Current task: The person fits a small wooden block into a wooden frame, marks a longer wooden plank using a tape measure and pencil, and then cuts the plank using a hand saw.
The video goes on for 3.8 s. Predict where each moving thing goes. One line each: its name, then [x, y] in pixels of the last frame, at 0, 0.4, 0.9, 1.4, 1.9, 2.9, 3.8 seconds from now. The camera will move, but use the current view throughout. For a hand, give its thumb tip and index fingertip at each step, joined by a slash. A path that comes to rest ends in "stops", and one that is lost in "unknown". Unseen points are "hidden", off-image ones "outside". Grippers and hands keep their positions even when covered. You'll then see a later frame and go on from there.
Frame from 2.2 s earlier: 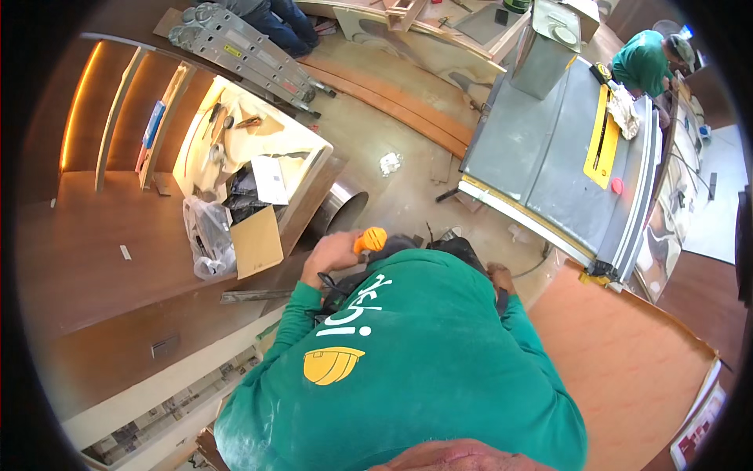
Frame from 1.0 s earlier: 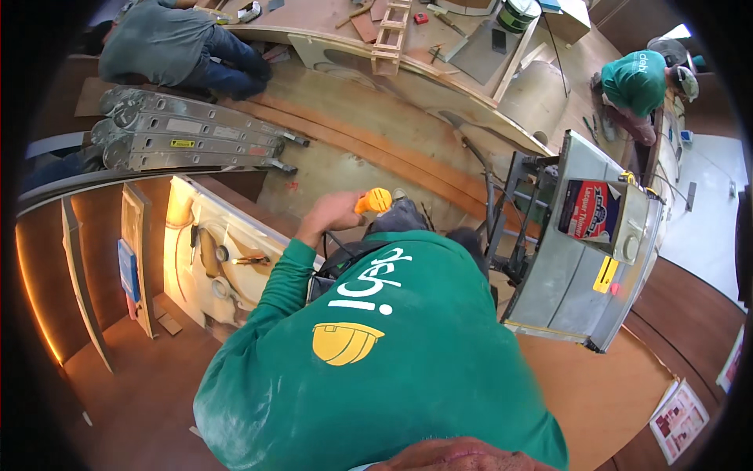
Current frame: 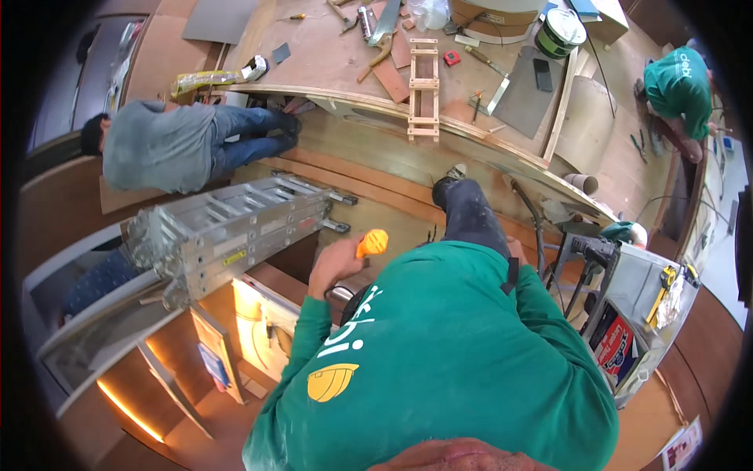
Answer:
orange cordless drill: [372, 244] [404, 112] [443, 91] [498, 123] [515, 112] [500, 112] [500, 112]
hand saw with wooden handle: [384, 32] [384, 32] [384, 32] [384, 32] [384, 37] [381, 6] [381, 6]
left hand: [369, 267]/[367, 239] [402, 135]/[401, 110] [459, 103]/[458, 117] [350, 72]/[346, 67] [378, 74]/[371, 64] [408, 37]/[413, 28] [421, 45]/[428, 35]
right hand: [499, 237]/[496, 237] [478, 168]/[481, 169] [421, 121]/[435, 120] [478, 139]/[484, 144] [493, 122]/[499, 129] [402, 170]/[409, 180] [414, 178]/[418, 195]

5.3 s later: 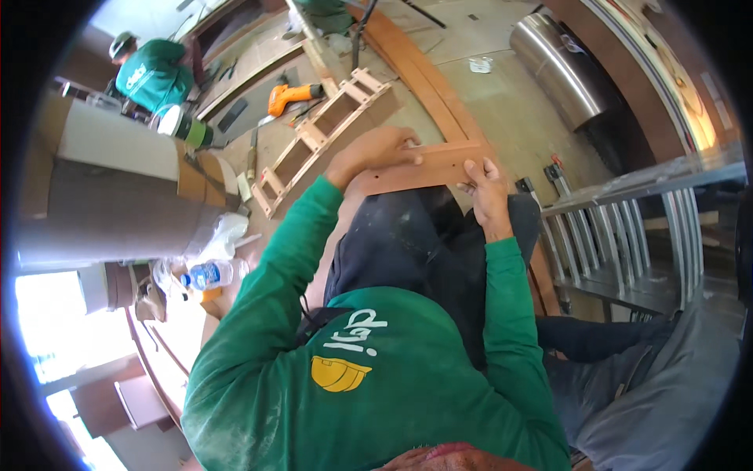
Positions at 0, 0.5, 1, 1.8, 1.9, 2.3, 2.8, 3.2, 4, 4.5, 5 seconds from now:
short reddish wooden block with two holes: [421, 167] [478, 128] [491, 137] [494, 139] [492, 138] [483, 136] [467, 147] [466, 156] [466, 153] [477, 156] [465, 148]
left hand: [420, 160]/[410, 145] [435, 110]/[436, 111] [454, 129]/[452, 127] [452, 125]/[452, 117] [449, 123]/[450, 117] [435, 114]/[438, 113] [433, 112]/[440, 112] [451, 122]/[453, 114] [463, 134]/[448, 111] [470, 155]/[469, 120] [464, 139]/[466, 130]
right hand: [467, 162]/[465, 157] [499, 150]/[510, 145] [516, 156]/[526, 155] [528, 157]/[530, 153] [527, 158]/[529, 154] [516, 160]/[520, 154] [484, 194]/[495, 186] [464, 205]/[476, 187] [489, 199]/[489, 172] [495, 200]/[503, 168] [483, 197]/[502, 166]

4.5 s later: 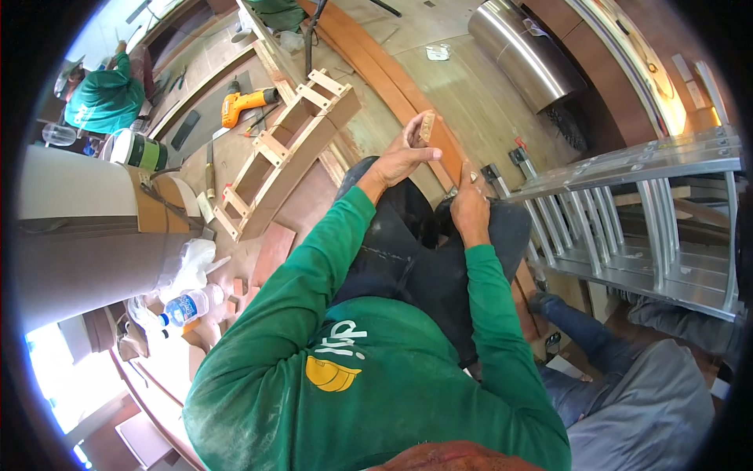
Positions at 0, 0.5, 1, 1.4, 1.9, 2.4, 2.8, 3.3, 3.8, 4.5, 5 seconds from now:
short reddish wooden block with two holes: [445, 153] [431, 146] [451, 163] [451, 173] [447, 173] [448, 166] [442, 174] [444, 168] [422, 154] [263, 161] [193, 236]
left hand: [439, 154]/[433, 115] [430, 136]/[430, 125] [440, 166]/[458, 149] [440, 173]/[461, 159] [449, 167]/[448, 154] [449, 146]/[422, 114] [438, 138]/[439, 137] [442, 136]/[440, 130] [416, 116]/[417, 116] [272, 148]/[264, 127] [206, 227]/[200, 220]
right hand: [464, 194]/[471, 160] [452, 192]/[469, 158] [445, 171]/[462, 149] [454, 166]/[456, 156] [463, 156]/[464, 148] [435, 175]/[437, 159] [427, 175]/[421, 164] [421, 168]/[421, 149] [414, 169]/[403, 162] [414, 173]/[407, 164] [417, 175]/[413, 167]

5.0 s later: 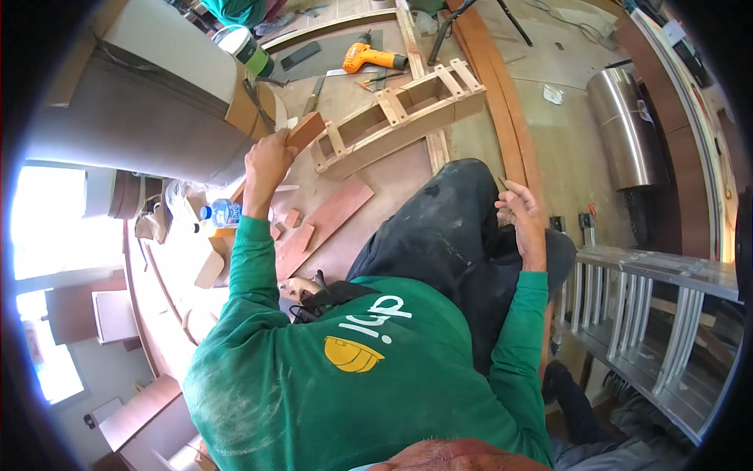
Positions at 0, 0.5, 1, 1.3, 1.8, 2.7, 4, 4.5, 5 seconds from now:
short reddish wooden block with two holes: [288, 146] [302, 219] [302, 197] [302, 197] [302, 197] [309, 222] [314, 185] [363, 147] [379, 141]
curved ladder-like wooden frame: [397, 118] [397, 118] [394, 115] [401, 117] [404, 123] [399, 117] [428, 136] stops
left hand: [292, 149]/[287, 140] [310, 216]/[305, 205] [360, 136]/[357, 137] [368, 137]/[363, 143] [300, 140]/[300, 130] [319, 220]/[309, 198] [304, 209]/[296, 200] [336, 172]/[325, 159] [337, 170]/[328, 157]
right hand: [508, 193]/[505, 184] [484, 172]/[486, 159] [429, 103]/[430, 104] [427, 110]/[431, 111] [424, 115]/[428, 117] [431, 121]/[436, 116] [471, 143]/[463, 138] [442, 158]/[447, 134] [434, 161]/[445, 134]

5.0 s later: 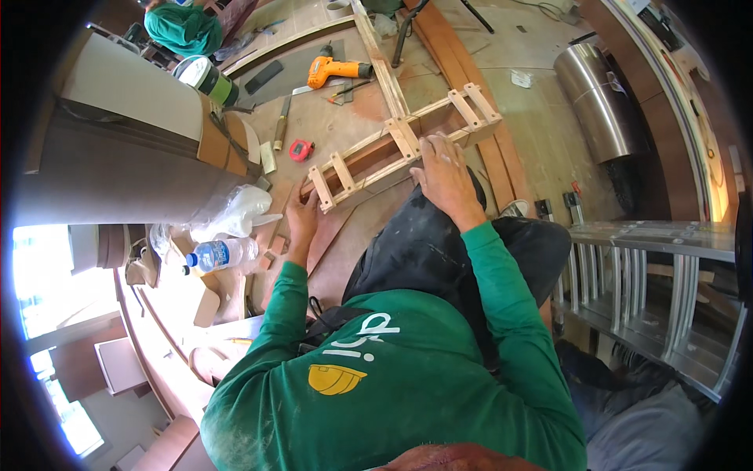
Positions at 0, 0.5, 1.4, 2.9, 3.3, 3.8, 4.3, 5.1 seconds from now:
curved ladder-like wooden frame: [404, 144] [409, 145] [407, 150] [408, 148] [408, 148] [409, 148] [409, 147] [387, 151]
left hand: [321, 189]/[310, 176] [339, 179]/[312, 155] [334, 176]/[323, 162] [333, 174]/[321, 161] [334, 173]/[323, 161] [337, 174]/[325, 161] [322, 157]/[314, 135] [356, 156]/[350, 138]
right hand: [418, 169]/[426, 141] [424, 170]/[437, 140] [430, 169]/[443, 137] [442, 131]/[444, 137] [440, 129]/[444, 134] [431, 120]/[433, 111] [430, 125]/[428, 115] [505, 203]/[512, 194]

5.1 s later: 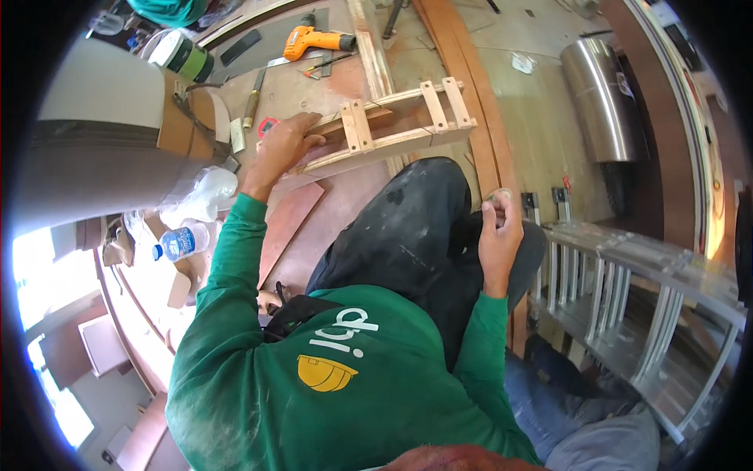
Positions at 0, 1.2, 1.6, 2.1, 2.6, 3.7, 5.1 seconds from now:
short reddish wooden block with two holes: [334, 127] [336, 134] [328, 151] [320, 154] [239, 182] [291, 167] [212, 221]
left hand: [324, 138]/[319, 118] [319, 127]/[311, 113] [260, 165]/[260, 161] [271, 163]/[277, 167] [217, 173]/[224, 175] [368, 238]/[360, 212] [210, 198]/[207, 192]
right hand: [485, 202]/[494, 192] [438, 183]/[444, 170] [398, 125]/[407, 125] [385, 128]/[382, 113] [377, 123]/[384, 122] [363, 163]/[355, 145] [462, 163]/[456, 155]

